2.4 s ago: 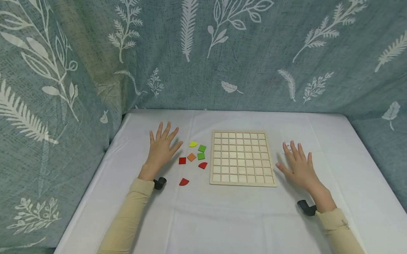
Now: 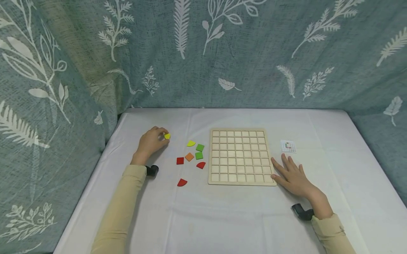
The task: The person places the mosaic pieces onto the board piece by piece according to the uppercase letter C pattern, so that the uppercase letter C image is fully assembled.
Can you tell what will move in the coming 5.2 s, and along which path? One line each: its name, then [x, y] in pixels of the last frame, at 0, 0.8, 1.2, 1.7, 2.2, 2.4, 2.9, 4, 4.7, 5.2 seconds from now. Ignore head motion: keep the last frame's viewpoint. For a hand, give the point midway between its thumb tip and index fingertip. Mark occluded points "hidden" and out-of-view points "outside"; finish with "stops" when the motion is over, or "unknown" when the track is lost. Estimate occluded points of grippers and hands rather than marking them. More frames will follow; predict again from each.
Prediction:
yellow quarter-circle tile: [167, 136] [180, 136] [188, 136] [201, 136] [213, 139] [218, 139] [227, 139] [231, 141] stops
left hand: [162, 137] [174, 136] [182, 137] [195, 137] [206, 139] [211, 139] [219, 139] [223, 140] [217, 138] [207, 139]

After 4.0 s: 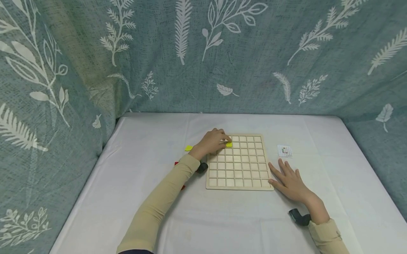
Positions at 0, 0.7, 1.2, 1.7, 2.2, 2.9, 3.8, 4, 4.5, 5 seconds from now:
red square tile: [176, 163] [176, 163] [176, 163] [176, 163] [176, 163] [179, 165] [180, 163] [182, 163] [194, 160] [203, 156]
left hand: [221, 144] [215, 142] [206, 143] [194, 145] [182, 152] [172, 163] [171, 164] [174, 163] [184, 160] [193, 155]

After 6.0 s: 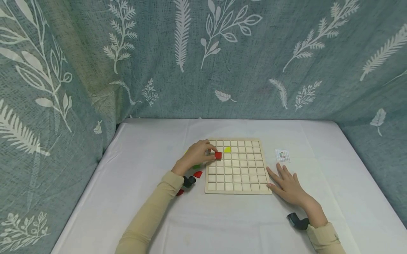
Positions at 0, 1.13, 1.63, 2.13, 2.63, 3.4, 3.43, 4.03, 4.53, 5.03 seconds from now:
red square tile: [218, 155] [232, 149] stops
left hand: [209, 155] [223, 149] [225, 149] [226, 149] [225, 148] [212, 147] [211, 147] [198, 147] [187, 150] [180, 153]

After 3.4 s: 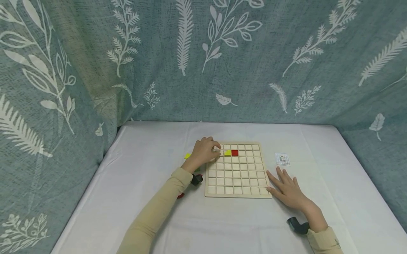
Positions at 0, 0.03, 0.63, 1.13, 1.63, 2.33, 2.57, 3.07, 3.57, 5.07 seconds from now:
yellow quarter-circle tile: [187, 156] [187, 156] hidden hidden [188, 156] [191, 154] [194, 154] [201, 154] [211, 154] [234, 156]
left hand: [213, 150] [212, 150] [198, 150] [187, 153] [181, 155] [183, 155] [186, 155] [194, 155] [204, 155] [225, 155]

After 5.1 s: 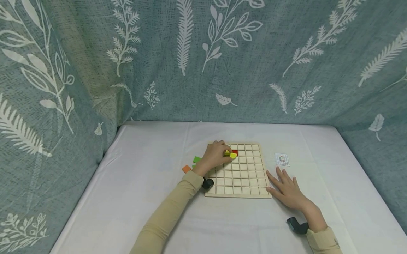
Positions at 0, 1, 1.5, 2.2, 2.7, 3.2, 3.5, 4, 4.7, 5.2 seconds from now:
yellow quarter-circle tile: [233, 156] [237, 153] [238, 154] [240, 154] stops
left hand: [224, 156] [229, 153] [228, 151] [231, 153] [234, 152] [233, 153] stops

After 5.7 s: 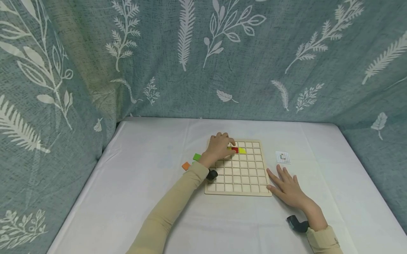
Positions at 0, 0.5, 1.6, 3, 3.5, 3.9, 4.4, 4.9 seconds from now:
green square tile: [196, 157] [196, 157] [196, 157] [202, 156] [210, 157] [217, 157] [224, 157] [228, 156]
left hand: [227, 148] [215, 148] [191, 152] [193, 155] [201, 156] [208, 157] [215, 156] [218, 155]

